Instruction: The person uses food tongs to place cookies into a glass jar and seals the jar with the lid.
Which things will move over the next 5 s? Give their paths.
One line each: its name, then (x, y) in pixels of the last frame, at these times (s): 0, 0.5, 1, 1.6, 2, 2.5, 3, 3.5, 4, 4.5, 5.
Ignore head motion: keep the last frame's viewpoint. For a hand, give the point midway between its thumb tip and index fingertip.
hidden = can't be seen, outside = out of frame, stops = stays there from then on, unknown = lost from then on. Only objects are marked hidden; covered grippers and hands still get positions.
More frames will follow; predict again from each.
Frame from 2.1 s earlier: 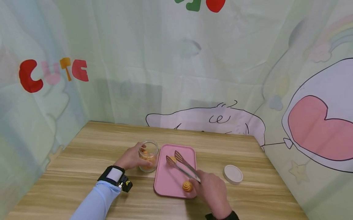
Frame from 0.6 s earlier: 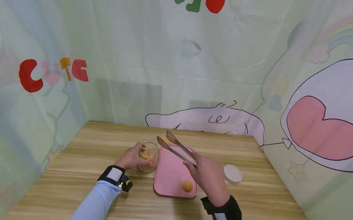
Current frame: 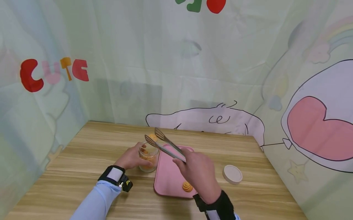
metal food tongs: (167, 147) (165, 147) (170, 148) (179, 151) (184, 158) (192, 169) (197, 178) (205, 189) (196, 174) (194, 172) (193, 170)
orange swirl cookie: (152, 138) (145, 149) stops
orange swirl cookie: (188, 186) (188, 186) (188, 186) (188, 186) (188, 186) (188, 186) (188, 186) (188, 185) (184, 168) (183, 166) (182, 164)
right hand: (181, 156) (179, 157) (184, 157) (193, 162) (196, 167) (204, 181) (210, 190) (218, 199) (207, 185) (205, 183) (204, 181)

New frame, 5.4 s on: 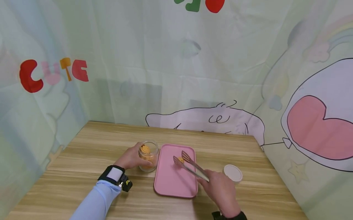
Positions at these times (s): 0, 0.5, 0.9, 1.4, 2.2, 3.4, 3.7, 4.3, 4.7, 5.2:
metal food tongs: (192, 167) (191, 161) (187, 155) (177, 148) (166, 148) (190, 149) (189, 155) (187, 162) (187, 165) (187, 172)
orange swirl cookie: (180, 161) (178, 155) (173, 148) (163, 141) (150, 151) stops
right hand: (203, 176) (202, 171) (199, 165) (189, 155) (179, 155) (199, 160) (199, 166) (196, 173) (195, 175) (213, 166)

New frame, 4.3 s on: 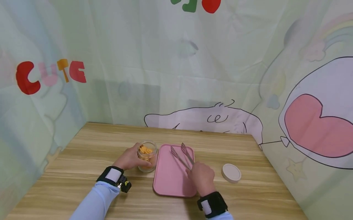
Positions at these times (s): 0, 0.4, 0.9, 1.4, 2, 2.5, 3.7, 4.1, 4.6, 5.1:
metal food tongs: (185, 161) (185, 165) (183, 148) stops
glass jar: (147, 157) (148, 157) (147, 158) (147, 158) (147, 158) (147, 158) (149, 157) (151, 156) stops
white jar lid: (231, 173) (231, 173) (231, 173) (230, 171) (228, 169) (215, 154) (169, 140) (166, 144) (163, 150) (161, 150)
orange swirl cookie: (143, 149) (143, 149) (143, 149) (143, 149) (143, 149) (143, 149) (147, 149) (151, 150) hidden hidden
orange swirl cookie: (148, 151) (148, 151) (148, 151) (148, 151) (148, 151) (148, 151) (152, 152) (155, 153) hidden hidden
right hand: (194, 173) (194, 174) (211, 165) (229, 165) (229, 170) (215, 151) (170, 139) (167, 142) (166, 147) (164, 147)

